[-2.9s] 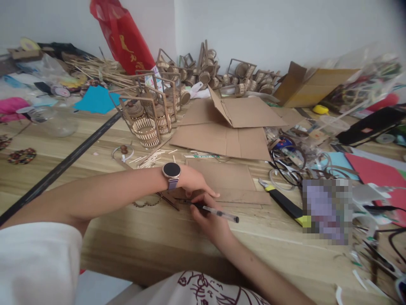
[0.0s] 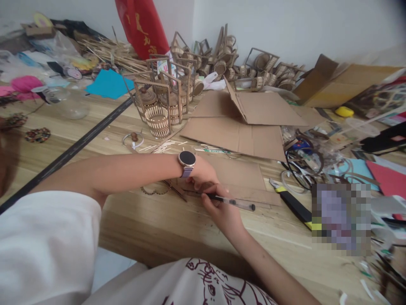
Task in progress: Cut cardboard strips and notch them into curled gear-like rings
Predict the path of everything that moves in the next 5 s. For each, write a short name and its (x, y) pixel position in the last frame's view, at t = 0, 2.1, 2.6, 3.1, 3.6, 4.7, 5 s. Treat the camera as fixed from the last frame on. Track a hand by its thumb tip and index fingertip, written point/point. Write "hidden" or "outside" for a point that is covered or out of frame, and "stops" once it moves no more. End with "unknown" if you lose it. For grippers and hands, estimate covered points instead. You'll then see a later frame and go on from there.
black and clear pen: (228, 201) (238, 201) (326, 221) (301, 221) (295, 217) (283, 207) (281, 205)
right hand: (204, 193)/(204, 197) (212, 194)/(212, 199) (292, 211)/(293, 215) (271, 201)/(265, 200) (276, 205)/(268, 210) (245, 197)/(241, 200) (244, 197)/(239, 200)

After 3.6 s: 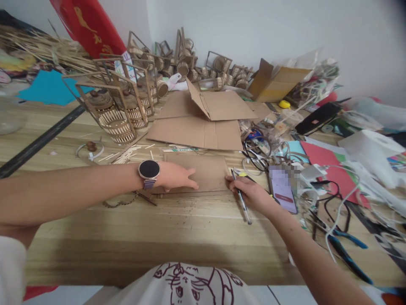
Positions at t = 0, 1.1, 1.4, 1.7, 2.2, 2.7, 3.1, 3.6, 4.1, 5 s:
black and clear pen: (240, 197) (229, 191) (227, 190) (247, 188) (247, 178) (213, 163) stops
black and yellow utility knife: (254, 184) (254, 184) (254, 184) (254, 184) (254, 184) (254, 185) (265, 192) (251, 204) (248, 205) (232, 193)
long straight cardboard strip: (195, 186) (199, 186) (199, 185) (199, 186) (199, 186) (197, 185) (194, 171) stops
left hand: (168, 180)/(196, 187) (172, 182)/(201, 192) (183, 183)/(204, 187) (184, 181)/(203, 192) (186, 181)/(205, 193) (180, 190)/(189, 187) (179, 178)/(188, 176) (184, 209)/(190, 199) (177, 211)/(187, 198) (170, 199)/(180, 192)
right hand: (238, 190)/(232, 195) (210, 189)/(208, 192) (209, 188)/(207, 192) (231, 187)/(229, 191) (245, 173)/(242, 168) (247, 182)/(248, 174) (266, 189)/(259, 187) (249, 198)/(247, 200) (244, 202)/(244, 202) (222, 194)/(222, 194)

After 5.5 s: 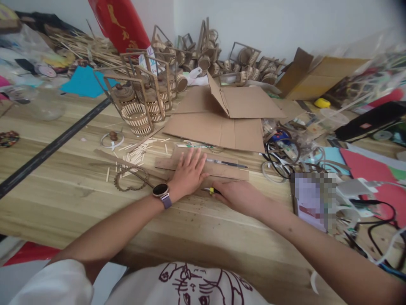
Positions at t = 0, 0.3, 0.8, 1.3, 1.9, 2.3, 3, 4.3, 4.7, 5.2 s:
black and yellow utility knife: (223, 194) (223, 195) (222, 193) (222, 193) (219, 192) (219, 193) (222, 193) (231, 196) stops
right hand: (214, 194)/(213, 193) (215, 194)/(214, 192) (215, 193)/(211, 187) (214, 193)/(211, 188) (215, 188)/(211, 188) (219, 189)/(216, 192) (218, 191)/(216, 193) (226, 192)/(223, 192) stops

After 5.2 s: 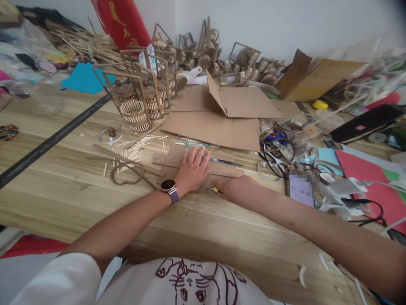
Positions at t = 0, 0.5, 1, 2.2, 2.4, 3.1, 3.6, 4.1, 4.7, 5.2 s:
black and yellow utility knife: (228, 194) (234, 195) (244, 198) (245, 200) (246, 200) (252, 200) (255, 202) (259, 202) (265, 205) (240, 200)
right hand: (220, 191)/(219, 190) (225, 192)/(224, 190) (235, 195)/(232, 193) (238, 196)/(234, 193) (238, 196)/(234, 193) (245, 197)/(239, 194) (248, 198)/(244, 195) (252, 200)/(248, 198) (257, 202)/(253, 200) (231, 198)/(231, 195)

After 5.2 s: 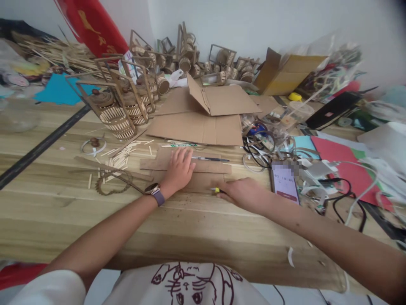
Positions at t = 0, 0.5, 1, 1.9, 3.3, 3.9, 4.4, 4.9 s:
black and yellow utility knife: (228, 194) (212, 190) (214, 190) (254, 197) (207, 188) (206, 189) stops
small rectangular cardboard sheet: (190, 172) (189, 171) (189, 171) (201, 175) stops
long straight cardboard strip: (187, 166) (187, 166) (187, 166) (199, 167) stops
left hand: (193, 162)/(192, 151) (186, 157)/(190, 149) (188, 159)/(191, 150) (196, 170)/(199, 160) (191, 171)/(196, 164) stops
right hand: (220, 193)/(220, 190) (202, 190)/(204, 188) (208, 187)/(208, 187) (244, 193)/(243, 192) (198, 189)/(200, 187) (197, 189)/(197, 186) (200, 187)/(199, 188) (205, 185)/(200, 187)

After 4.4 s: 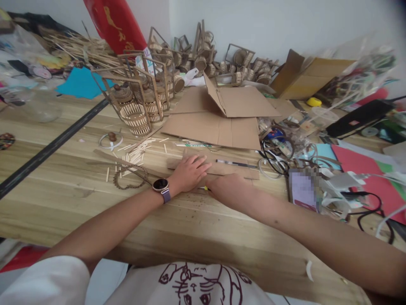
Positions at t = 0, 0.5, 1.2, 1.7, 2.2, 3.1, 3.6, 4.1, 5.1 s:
black and yellow utility knife: (218, 191) (217, 191) (239, 195) (256, 197) (214, 191) (216, 189) (219, 192) (246, 200) (219, 201)
small rectangular cardboard sheet: (213, 176) (213, 176) (213, 176) (213, 176) (213, 176) (213, 176) (213, 176) (225, 181) (226, 180)
long straight cardboard strip: (214, 169) (214, 169) (214, 169) (214, 169) (214, 169) (214, 169) (214, 169) (221, 173) (222, 174)
left hand: (206, 173)/(210, 165) (206, 173)/(210, 165) (206, 173)/(210, 165) (206, 173)/(210, 165) (206, 171)/(208, 164) (206, 171)/(209, 164) (206, 172)/(208, 164) (213, 180)/(214, 170) (214, 183)/(215, 170)

